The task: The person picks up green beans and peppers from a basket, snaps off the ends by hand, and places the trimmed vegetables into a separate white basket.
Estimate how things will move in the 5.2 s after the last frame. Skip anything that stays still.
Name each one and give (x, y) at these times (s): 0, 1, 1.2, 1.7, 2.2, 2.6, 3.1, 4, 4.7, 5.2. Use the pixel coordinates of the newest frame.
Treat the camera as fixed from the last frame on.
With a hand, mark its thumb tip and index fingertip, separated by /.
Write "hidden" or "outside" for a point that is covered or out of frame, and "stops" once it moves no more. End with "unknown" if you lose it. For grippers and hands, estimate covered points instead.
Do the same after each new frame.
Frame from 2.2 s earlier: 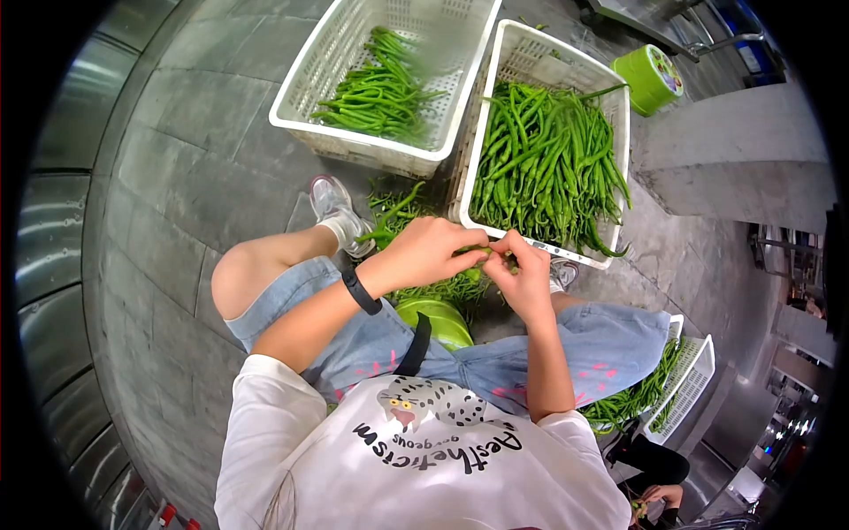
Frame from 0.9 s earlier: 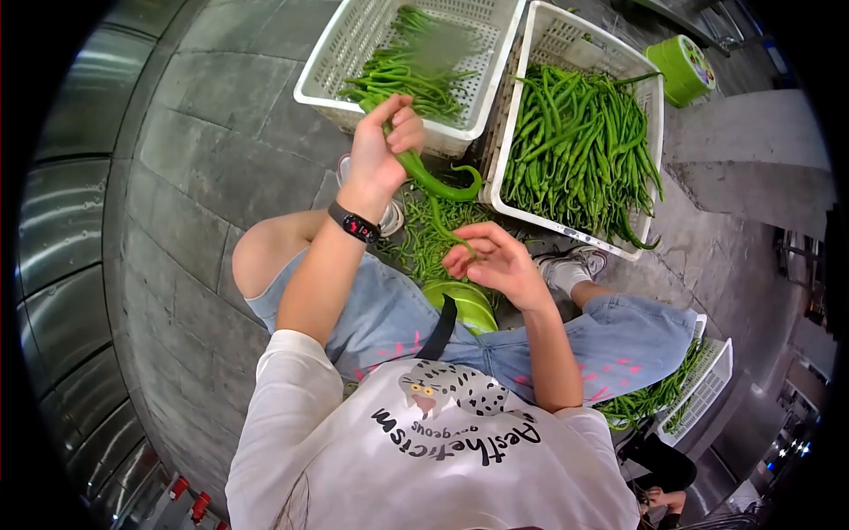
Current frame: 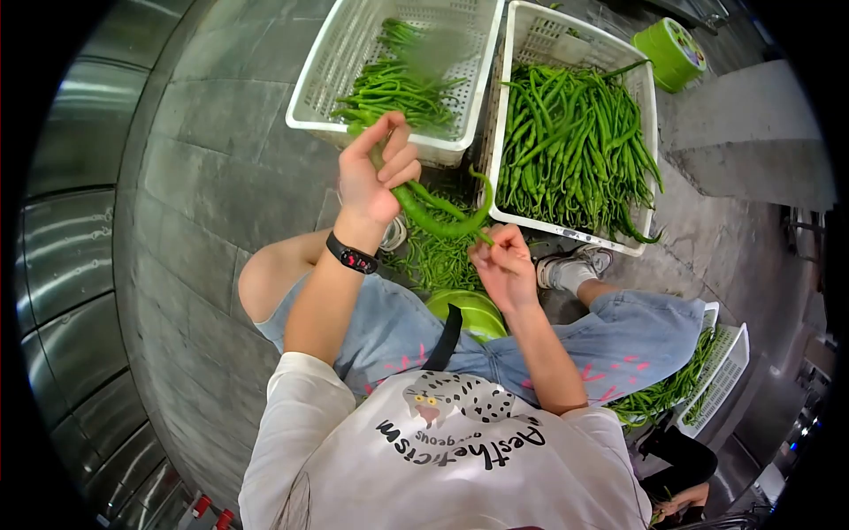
bunch of long green peppers: (402, 193) (395, 114) hidden hidden hidden hidden hidden hidden hidden hidden
bunch of long green peppers: hidden hidden hidden (575, 84) (532, 163) (491, 215) (471, 216) (465, 233) (474, 231) (477, 243)
left hand: (382, 119)/(391, 127) (345, 67)/(329, 78) (367, 83)/(357, 85) (446, 130)/(451, 120) (520, 202)/(509, 146) (505, 225)/(515, 193) (499, 220)/(508, 204) (501, 232)/(513, 215) (509, 250)/(507, 231) (516, 254)/(520, 239)
right hand: (496, 250)/(499, 246) (543, 200)/(532, 189) (551, 149)/(538, 136) (582, 122)/(573, 102) (507, 162)/(515, 147) (528, 193)/(530, 169) (529, 204)/(525, 202) (529, 207)/(524, 211) (549, 200)/(544, 199) (540, 223)/(535, 222)

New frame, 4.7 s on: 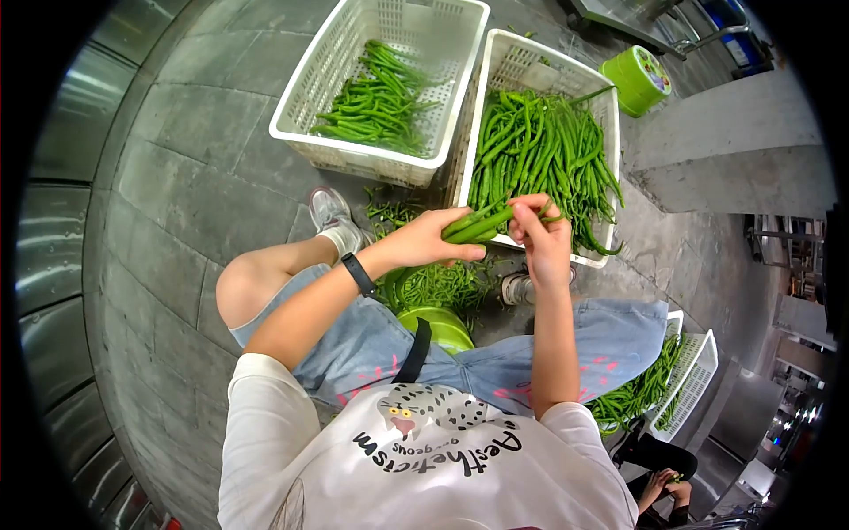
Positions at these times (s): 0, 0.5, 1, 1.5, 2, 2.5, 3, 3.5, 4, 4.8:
bunch of long green peppers: (451, 236) (454, 247) (452, 251) (449, 258) (442, 267) (441, 273) (442, 272) (412, 244) (403, 238) (423, 241)
left hand: (484, 252)/(480, 237) (490, 256)/(493, 244) (486, 266)/(489, 248) (481, 276)/(484, 264) (475, 286)/(476, 279) (474, 299)/(485, 290) (477, 296)/(488, 287) (451, 267)/(466, 252) (450, 259)/(463, 251) (452, 260)/(469, 245)
right hand: (520, 206)/(516, 206) (511, 229)/(507, 228) (502, 247)/(503, 239) (501, 263)/(503, 252) (486, 275)/(494, 267) (492, 283)/(494, 286) (502, 270)/(496, 274) (493, 258)/(492, 256) (490, 268)/(499, 260) (506, 255)/(514, 252)

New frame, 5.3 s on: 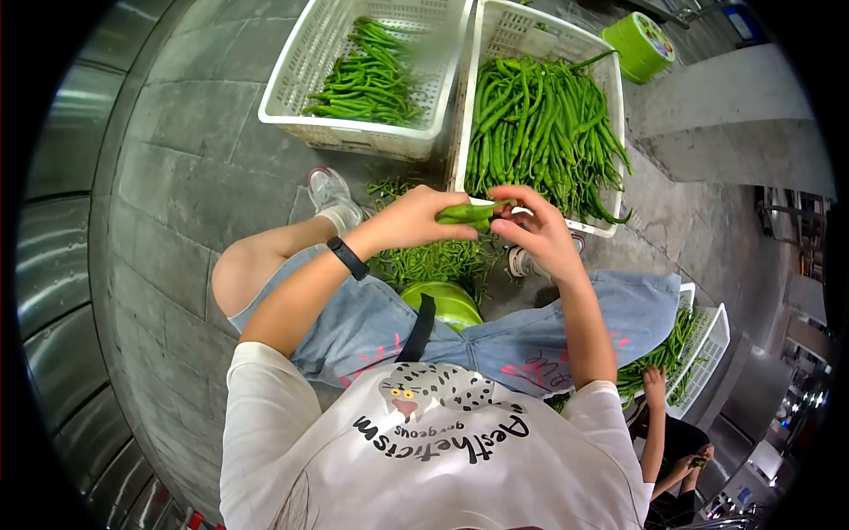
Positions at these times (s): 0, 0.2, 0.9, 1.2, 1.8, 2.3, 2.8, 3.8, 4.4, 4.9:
bunch of long green peppers: (440, 219) (444, 222) (430, 262) (399, 196) (380, 176) (370, 178) (369, 175) (357, 160) (370, 177) (362, 154)
left hand: (474, 239)/(466, 216) (478, 242)/(479, 208) (479, 262)/(497, 252) (384, 116)/(417, 120) (363, 114)/(361, 115) (361, 118)/(350, 117) (360, 119)/(351, 117) (323, 97)/(324, 110) (349, 111)/(348, 121) (323, 107)/(324, 116)
right hand: (496, 226)/(495, 203) (510, 203)/(509, 198) (513, 229)/(504, 235) (495, 227)/(493, 216) (448, 234)/(434, 236) (458, 237)/(457, 222) (447, 221)/(450, 214) (461, 233)/(462, 236) (432, 228)/(437, 226) (502, 183)/(497, 184)

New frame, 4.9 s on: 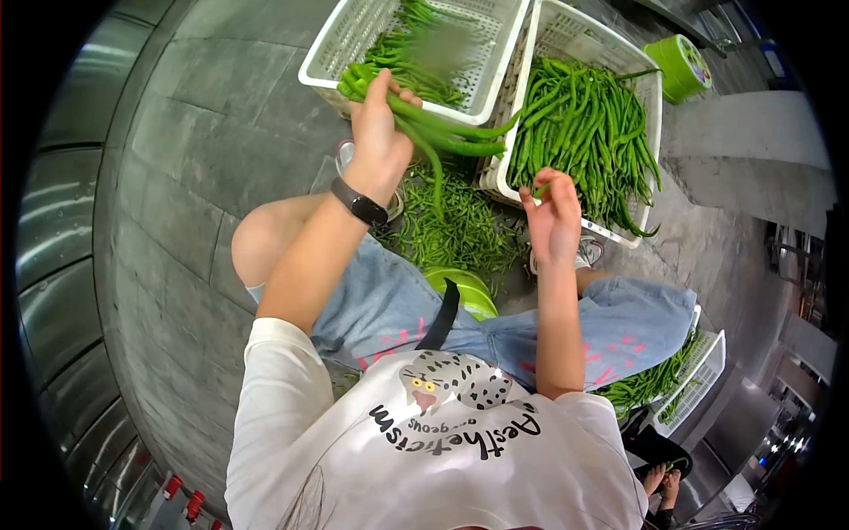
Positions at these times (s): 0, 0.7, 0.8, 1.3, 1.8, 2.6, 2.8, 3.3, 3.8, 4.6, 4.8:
bunch of long green peppers: (423, 127) (417, 118) (404, 87) (400, 76) (443, 43) hidden hidden hidden hidden hidden hidden
bunch of long green peppers: hidden hidden hidden hidden hidden (593, 88) (621, 101) (678, 182) (710, 222) (586, 192) (548, 193)
left hand: (388, 72)/(387, 82) (399, 59)/(395, 71) (374, 41)/(375, 54) (361, 37)/(345, 50) (503, 135)/(505, 134) (487, 137)/(486, 134) (494, 131)/(495, 124) (533, 196)/(532, 189) (564, 160)/(593, 114) (565, 105)/(561, 119) (573, 170)/(583, 167)
right hand: (559, 181)/(553, 181) (498, 200)/(490, 208) (527, 204)/(519, 210) (584, 190)/(580, 193) (561, 119)/(546, 96) (598, 116)/(583, 85) (622, 120)/(611, 87) (675, 179)/(674, 172) (712, 232)/(721, 219) (598, 181)/(586, 185) (577, 173)/(582, 162)

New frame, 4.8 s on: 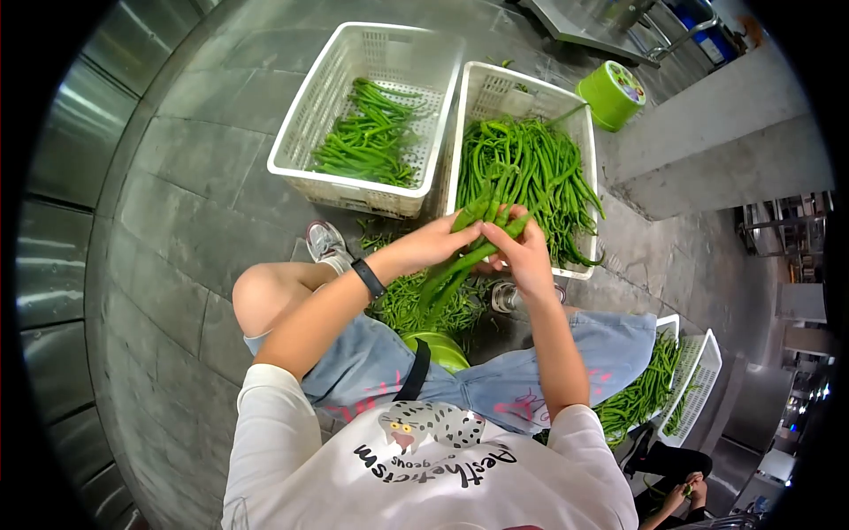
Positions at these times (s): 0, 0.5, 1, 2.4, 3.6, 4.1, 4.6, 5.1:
bunch of long green peppers: (470, 246) (443, 249) (440, 254) (442, 267) (441, 296) (419, 287) (421, 263) (426, 259)
left hand: (484, 223)/(498, 218) (476, 249)/(478, 232) (471, 247)/(475, 242) (480, 259)/(488, 243) (483, 297)/(495, 298) (465, 309)/(470, 297) (462, 270)/(465, 245) (474, 258)/(466, 248)
right hand: (489, 224)/(497, 214) (499, 230)/(497, 230) (508, 231)/(500, 226) (497, 237)/(492, 240) (494, 250)/(489, 256) (527, 258)/(530, 269) (487, 265)/(488, 267) (516, 255)/(503, 259)

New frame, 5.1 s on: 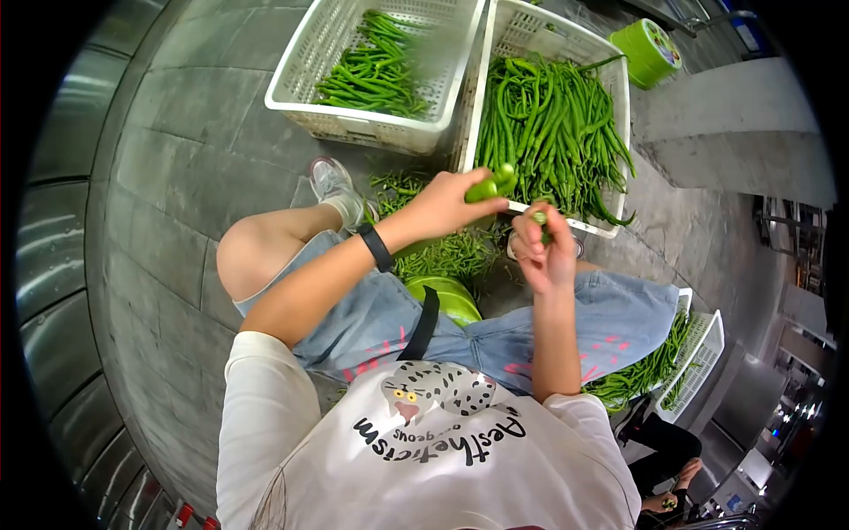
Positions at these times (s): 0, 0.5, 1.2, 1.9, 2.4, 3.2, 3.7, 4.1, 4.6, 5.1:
bunch of long green peppers: (444, 203) (382, 143) (389, 147) (373, 136) (385, 115) (388, 122) (391, 129) (393, 139) (423, 143) (390, 118)
left hand: (501, 206)/(492, 193) (375, 73)/(379, 69) (377, 90)/(374, 96) (332, 73)/(329, 89) (320, 79)/(337, 80) (328, 83)/(346, 89) (347, 88)/(351, 93) (358, 90)/(365, 99) (390, 103)/(394, 109) (346, 77)/(357, 83)
right hand: (553, 208)/(537, 212) (482, 259)/(490, 240) (437, 204)/(448, 201) (560, 165)/(558, 158) (474, 208)/(482, 183) (452, 179)/(454, 174) (451, 162)/(469, 159) (447, 184)/(456, 180) (542, 152)/(536, 158) (482, 238)/(479, 230)

